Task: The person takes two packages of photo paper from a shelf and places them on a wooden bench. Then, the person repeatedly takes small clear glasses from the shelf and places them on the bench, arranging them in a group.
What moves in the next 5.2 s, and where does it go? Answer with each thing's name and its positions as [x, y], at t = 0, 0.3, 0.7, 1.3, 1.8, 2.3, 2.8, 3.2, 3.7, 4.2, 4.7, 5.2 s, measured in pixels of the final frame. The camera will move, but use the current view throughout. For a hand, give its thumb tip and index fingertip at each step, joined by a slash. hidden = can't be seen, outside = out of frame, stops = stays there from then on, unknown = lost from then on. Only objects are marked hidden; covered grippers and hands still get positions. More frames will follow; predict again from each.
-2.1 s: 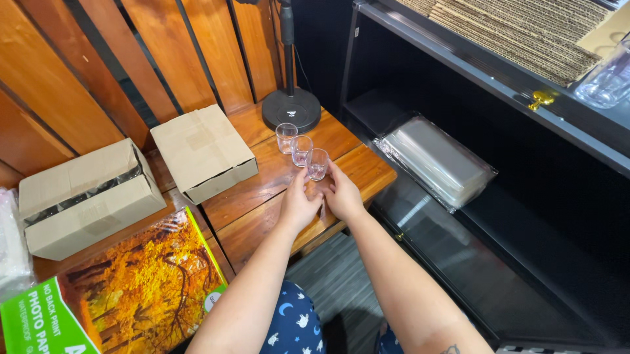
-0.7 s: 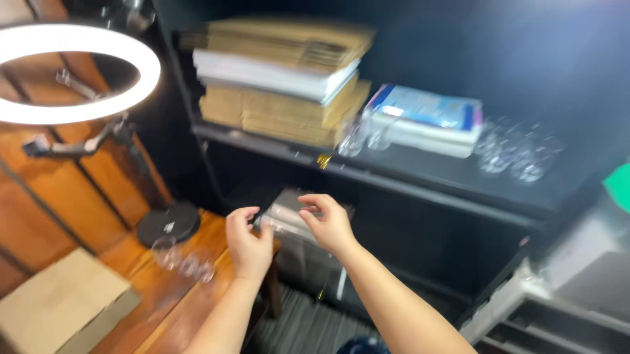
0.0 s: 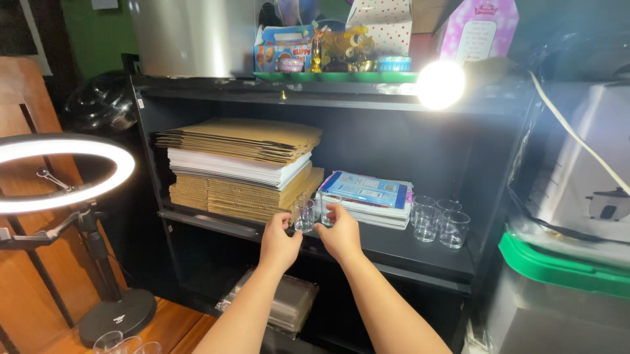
small clear glass: [108, 344] [108, 344] [108, 344] [108, 344] [108, 344] [108, 344] [108, 344] [108, 344] [108, 344] [108, 344] [115, 344] [128, 333]
small clear glass: [129, 347] [129, 347] [129, 347] [129, 347] [129, 347] [129, 347] [129, 347] [129, 347] [129, 347] [129, 347] [136, 353] [144, 343]
small clear glass: [149, 349] [149, 349] [149, 349] [149, 349] [149, 349] [149, 349] [149, 349] [149, 349] [149, 349] [149, 349] outside [160, 353]
small clear glass: [304, 216] [304, 215] [304, 214] [306, 214] [294, 217] [209, 270] [177, 342] outside outside outside outside outside
left hand: [300, 233]/[289, 217] [303, 232]/[291, 215] [303, 234]/[293, 218] [304, 232]/[295, 218] [291, 237]/[281, 222] [210, 295]/[193, 281] outside/[164, 351] outside outside outside [105, 348]/[97, 351] [121, 338]/[113, 341]
right hand: [315, 227]/[328, 209] [310, 230]/[321, 215] [308, 230]/[317, 216] [308, 228]/[318, 217] [295, 234]/[304, 217] [212, 290]/[222, 267] outside/[190, 336] outside outside outside/[196, 347] outside/[187, 350] outside/[191, 343]

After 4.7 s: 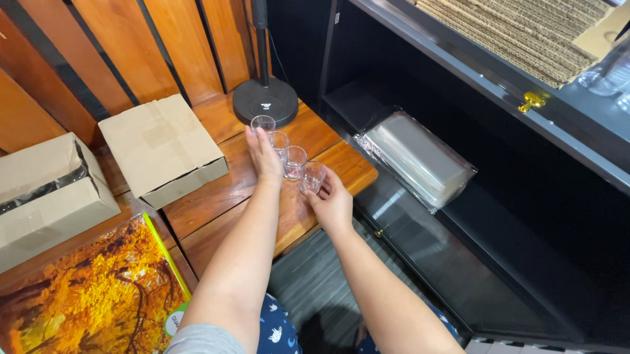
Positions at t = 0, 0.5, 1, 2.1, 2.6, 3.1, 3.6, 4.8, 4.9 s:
small clear glass: [263, 128] [274, 122] [281, 120] [287, 120] stops
small clear glass: [279, 146] [287, 139] [297, 135] stops
small clear glass: [294, 162] [302, 159] [312, 153] [319, 151] stops
small clear glass: [313, 178] [319, 174] [327, 170] [334, 168] stops
left hand: [256, 128]/[247, 126] [269, 125]/[259, 123] [284, 122]/[267, 121] [289, 129]/[270, 128] [322, 133]/[298, 120] [510, 131]/[514, 109] outside/[619, 78] outside outside
right hand: [304, 194]/[323, 166] [309, 189]/[328, 161] [317, 184]/[337, 157] [324, 188]/[350, 159] [375, 183]/[393, 165] [580, 150]/[611, 132] [621, 110]/outside outside outside

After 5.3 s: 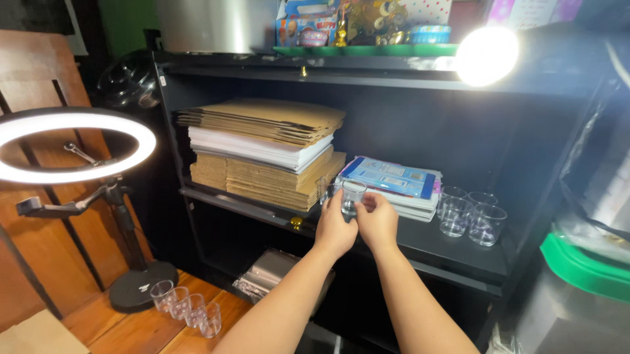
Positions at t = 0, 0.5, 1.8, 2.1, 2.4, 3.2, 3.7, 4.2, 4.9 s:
small clear glass: [352, 199] [283, 222] [141, 325] [142, 321] [142, 319] [138, 323] stops
left hand: [352, 221]/[340, 192] [284, 252]/[268, 216] [151, 343]/[126, 326] [151, 342]/[127, 322] [150, 344]/[128, 320] outside/[147, 353] outside/[207, 345] [350, 283]/[347, 257] [434, 223]/[421, 210]
right hand: [357, 205]/[366, 197] [289, 232]/[298, 219] [154, 337]/[157, 312] [154, 334]/[160, 309] [153, 334]/[160, 310] outside/[144, 352] outside/[199, 346] [347, 276]/[346, 257] [444, 232]/[471, 221]

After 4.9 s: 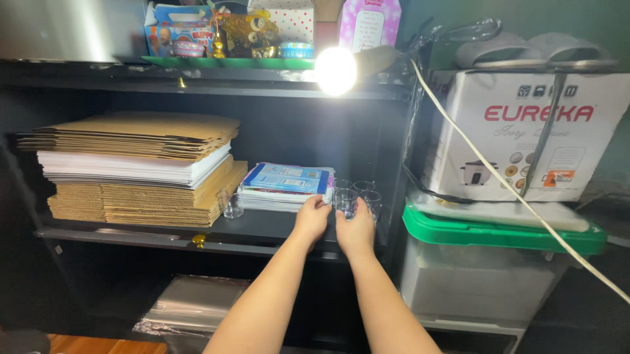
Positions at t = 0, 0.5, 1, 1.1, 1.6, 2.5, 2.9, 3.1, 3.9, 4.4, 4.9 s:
small clear glass: [345, 204] [342, 203] [342, 204] [341, 204] [315, 211] outside outside outside outside outside outside
left hand: [331, 207]/[320, 198] [334, 213]/[332, 201] [332, 220]/[332, 203] [335, 221]/[333, 201] [309, 241]/[303, 208] outside outside outside outside outside outside
right hand: [339, 213]/[359, 199] [338, 212]/[354, 203] [340, 213]/[354, 203] [339, 215]/[355, 201] [312, 222]/[330, 204] outside/[86, 346] outside outside outside outside outside

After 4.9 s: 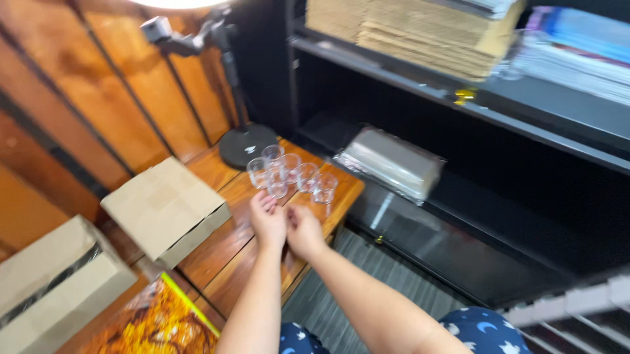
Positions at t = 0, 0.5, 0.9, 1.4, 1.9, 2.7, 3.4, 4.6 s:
small clear glass: outside outside outside outside outside outside outside [351, 194]
left hand: [277, 208]/[261, 192] [265, 199]/[256, 192] [411, 187]/[401, 170] outside outside outside outside [347, 206]/[330, 188]
right hand: [287, 219]/[284, 207] [352, 260]/[346, 252] [567, 224]/[564, 211] outside outside outside outside [352, 205]/[362, 181]

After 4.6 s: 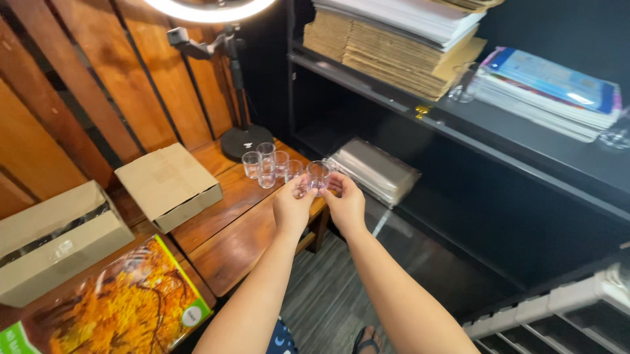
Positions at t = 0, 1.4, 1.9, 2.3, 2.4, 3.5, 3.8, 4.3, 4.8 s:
small clear glass: [317, 178] [278, 182] [280, 183] [287, 186] stops
left hand: [316, 191]/[305, 175] [280, 199]/[270, 187] [281, 201]/[273, 191] [284, 199]/[279, 194] [290, 200]/[285, 195] [626, 132]/outside outside outside/[628, 134] [598, 133]/[588, 135]
right hand: [320, 190]/[331, 172] [279, 199]/[290, 181] [280, 202]/[292, 185] [296, 211]/[299, 201] [300, 211]/[302, 201] outside outside outside [621, 154]/outside

